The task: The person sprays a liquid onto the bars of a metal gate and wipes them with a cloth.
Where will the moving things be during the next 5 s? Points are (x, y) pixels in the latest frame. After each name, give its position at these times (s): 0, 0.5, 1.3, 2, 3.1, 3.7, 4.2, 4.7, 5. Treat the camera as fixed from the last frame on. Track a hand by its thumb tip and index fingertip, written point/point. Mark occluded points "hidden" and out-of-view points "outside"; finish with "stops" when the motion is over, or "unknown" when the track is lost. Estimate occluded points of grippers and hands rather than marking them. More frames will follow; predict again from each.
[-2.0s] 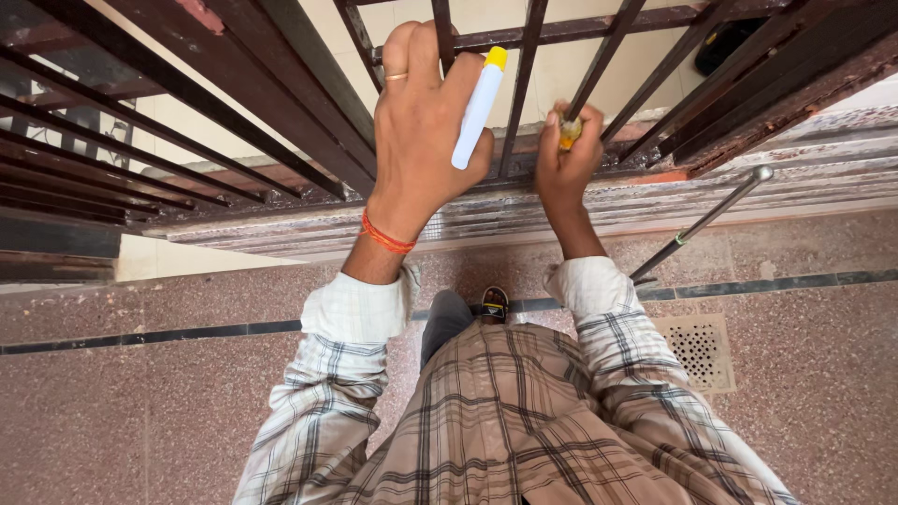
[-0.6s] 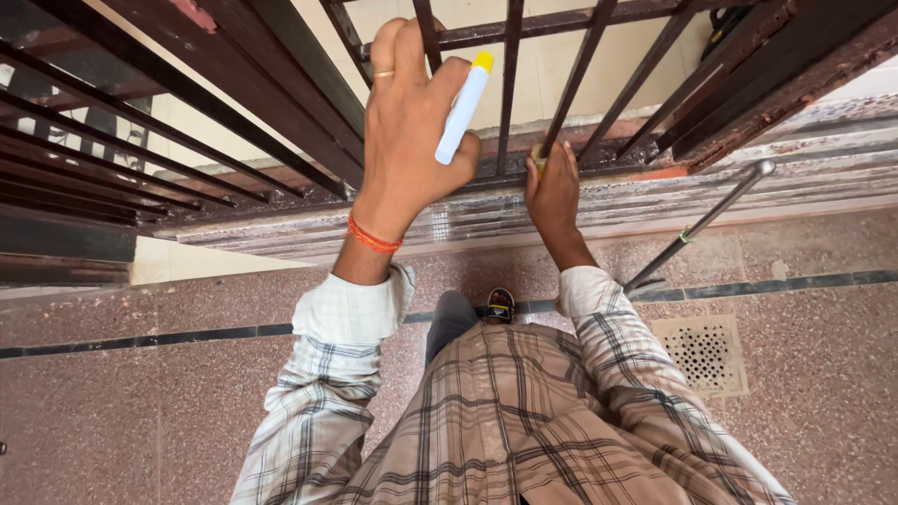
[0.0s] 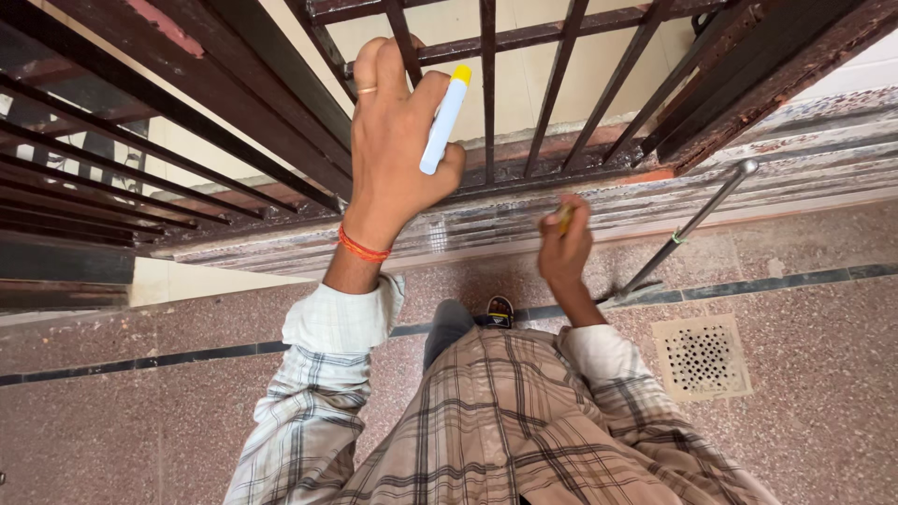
spray bottle with white head and yellow nozzle: (443, 123) (455, 124) (467, 133) (485, 127) (476, 128) stops
yellow patterned cloth: (563, 219) (664, 46) (652, 77) (623, 125) (639, 112) (634, 123) (602, 145) (644, 81) (601, 141)
left hand: (443, 142)/(446, 93) (452, 142)/(459, 97) (456, 147)/(468, 97) (478, 143)/(484, 98) (480, 143)/(484, 99) (476, 138)/(484, 99) (478, 134)/(486, 91) (472, 131)/(482, 92) (470, 132)/(482, 93)
right hand: (556, 206)/(558, 195) (664, 68)/(688, 30) (646, 95)/(654, 84) (615, 136)/(623, 133) (620, 125)/(628, 109) (623, 125)/(633, 118) (602, 143)/(608, 137) (638, 77)/(682, 44) (596, 140)/(616, 114)

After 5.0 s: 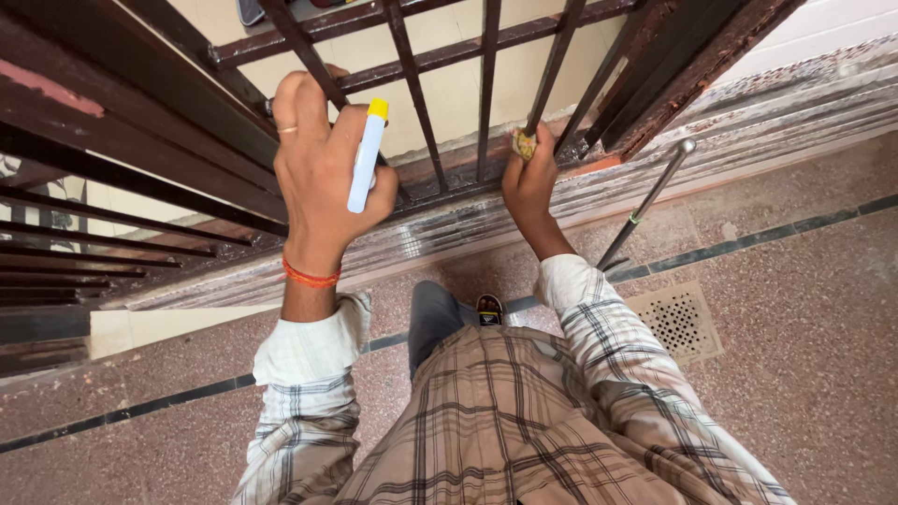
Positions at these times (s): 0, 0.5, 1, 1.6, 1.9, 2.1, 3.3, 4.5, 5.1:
spray bottle with white head and yellow nozzle: (368, 159) (365, 162) (355, 165) (345, 171) (348, 169) (347, 158) (351, 160) (343, 158) (344, 159)
yellow patterned cloth: (525, 143) (536, 103) (510, 166) (606, 50) (587, 91) (603, 58) (555, 140) (542, 154) (599, 210)
left hand: (370, 160)/(372, 120) (367, 159)/(367, 125) (361, 165)/(364, 126) (358, 168)/(356, 129) (356, 173)/(360, 133) (352, 168)/(352, 128) stops
right hand: (520, 142)/(535, 115) (530, 100)/(555, 62) (513, 168)/(516, 146) (599, 43)/outside (588, 90)/(647, 39) (607, 59)/(687, 6) (554, 143)/(591, 111) (545, 157)/(558, 130) (625, 189)/(598, 174)

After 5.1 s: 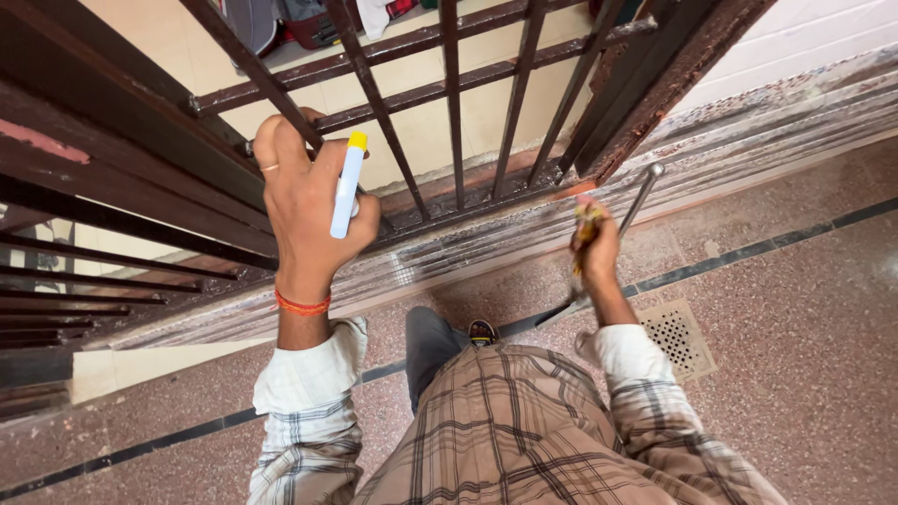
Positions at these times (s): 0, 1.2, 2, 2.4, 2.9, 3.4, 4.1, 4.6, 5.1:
yellow patterned cloth: (584, 231) (665, 56) (655, 63) (639, 68) (625, 78) (616, 76) (571, 133) (594, 99) (579, 134)
right hand: (606, 211)/(580, 198) (662, 63)/(689, 27) (653, 56)/(663, 46) (630, 62)/(636, 64) (645, 59)/(667, 47) (631, 51)/(644, 32) (576, 124)/(584, 120) (598, 86)/(623, 71) (581, 124)/(593, 118)

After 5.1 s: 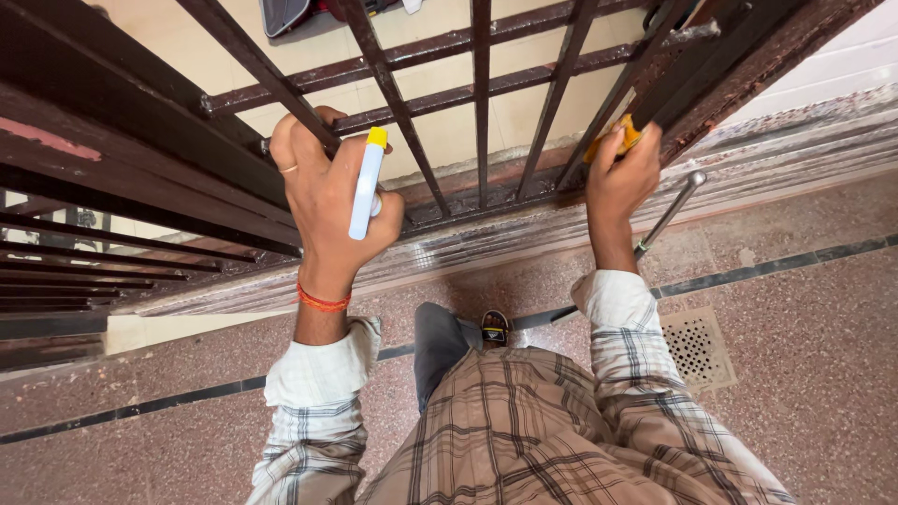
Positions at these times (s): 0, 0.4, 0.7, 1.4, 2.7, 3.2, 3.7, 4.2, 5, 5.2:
spray bottle with white head and yellow nozzle: (366, 187) (362, 187) (364, 191) (356, 190) (356, 191) (359, 196) (358, 193) (373, 194) (393, 207) (390, 212)
yellow patterned cloth: (617, 137) (585, 167) (596, 163) (603, 148) (566, 220) (576, 199) (542, 199) (508, 218) (483, 227) (512, 219)
left hand: (376, 189)/(380, 150) (372, 191)/(375, 152) (375, 194)/(377, 157) (373, 188)/(371, 151) (369, 193)/(367, 154) (376, 197)/(370, 154) (381, 195)/(370, 155) (384, 195)/(382, 161) (393, 218)/(395, 178) (386, 222)/(391, 184)
right hand: (620, 127)/(633, 121) (587, 159)/(596, 155) (609, 154)/(619, 140) (605, 139)/(612, 140) (575, 230)/(582, 214) (578, 196)/(588, 190) (527, 214)/(529, 204) (507, 232)/(495, 216) (482, 244)/(469, 226) (513, 234)/(498, 220)

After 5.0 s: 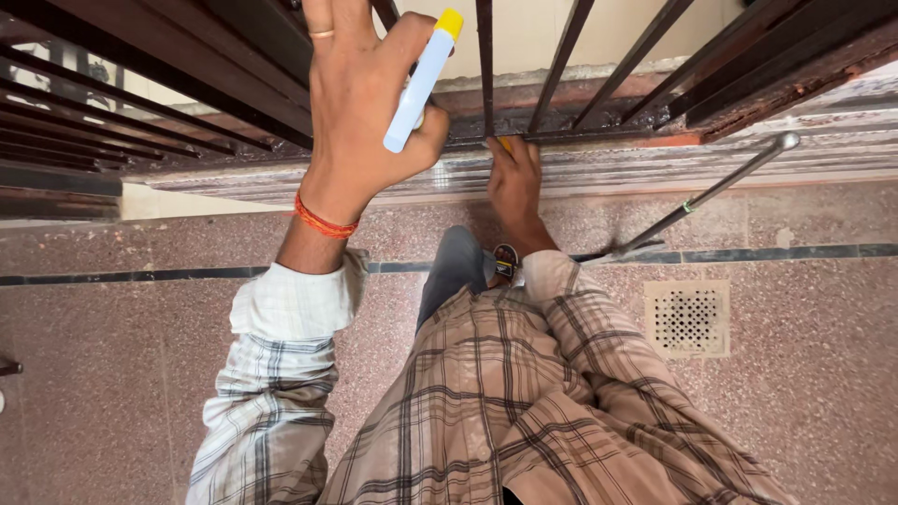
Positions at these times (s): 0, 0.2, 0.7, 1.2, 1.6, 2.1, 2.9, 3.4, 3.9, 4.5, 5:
spray bottle with white head and yellow nozzle: (420, 86) (415, 92) (435, 204) (401, 236) (385, 250) (353, 255) (340, 250) stops
yellow patterned cloth: (505, 143) (540, 140) (520, 152) (533, 154) (481, 146) (486, 145) (345, 25) (369, 80) outside outside (346, 102)
left hand: (417, 101)/(428, 46) (408, 105)/(422, 53) (441, 210)/(444, 170) (408, 245)/(405, 209) (391, 260)/(388, 227) (363, 265)/(358, 230) (347, 259)/(343, 222) stops
right hand: (501, 162)/(491, 139) (537, 158)/(524, 137) (514, 166)/(503, 148) (547, 157)/(543, 144) (489, 147)/(486, 142) (488, 145)/(488, 140) (345, 25)/(341, 26) (380, 88)/(352, 75) outside outside (355, 110)/(329, 100)

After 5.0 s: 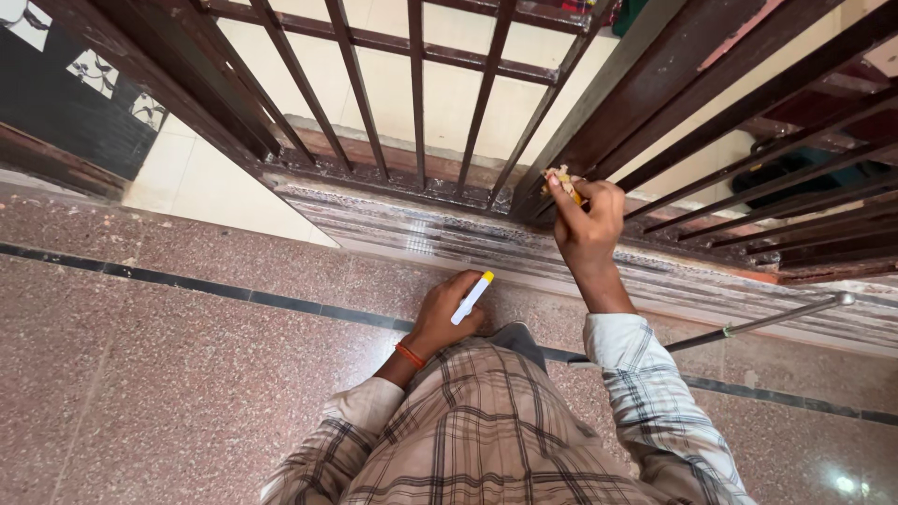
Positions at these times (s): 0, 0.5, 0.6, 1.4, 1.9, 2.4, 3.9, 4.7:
spray bottle with white head and yellow nozzle: (471, 299) (466, 305) (461, 303) (404, 320) (425, 276) (429, 273) (389, 122) (388, 78)
yellow patterned cloth: (563, 185) (620, 55) (572, 75) (347, 49) (411, 42) (576, 133) (594, 145) (659, 39)
left hand: (476, 309)/(481, 274) (471, 315)/(476, 282) (467, 315)/(472, 282) (414, 325)/(406, 294) (435, 290)/(433, 257) (439, 282)/(436, 251) (410, 115)/(428, 92) (402, 88)/(431, 48)
right hand: (563, 192)/(553, 180) (613, 73)/(607, 54) (552, 78)/(559, 67) (353, 60)/(354, 51) (408, 65)/(412, 54) (571, 144)/(567, 138) (600, 152)/(600, 135) (655, 50)/(656, 33)

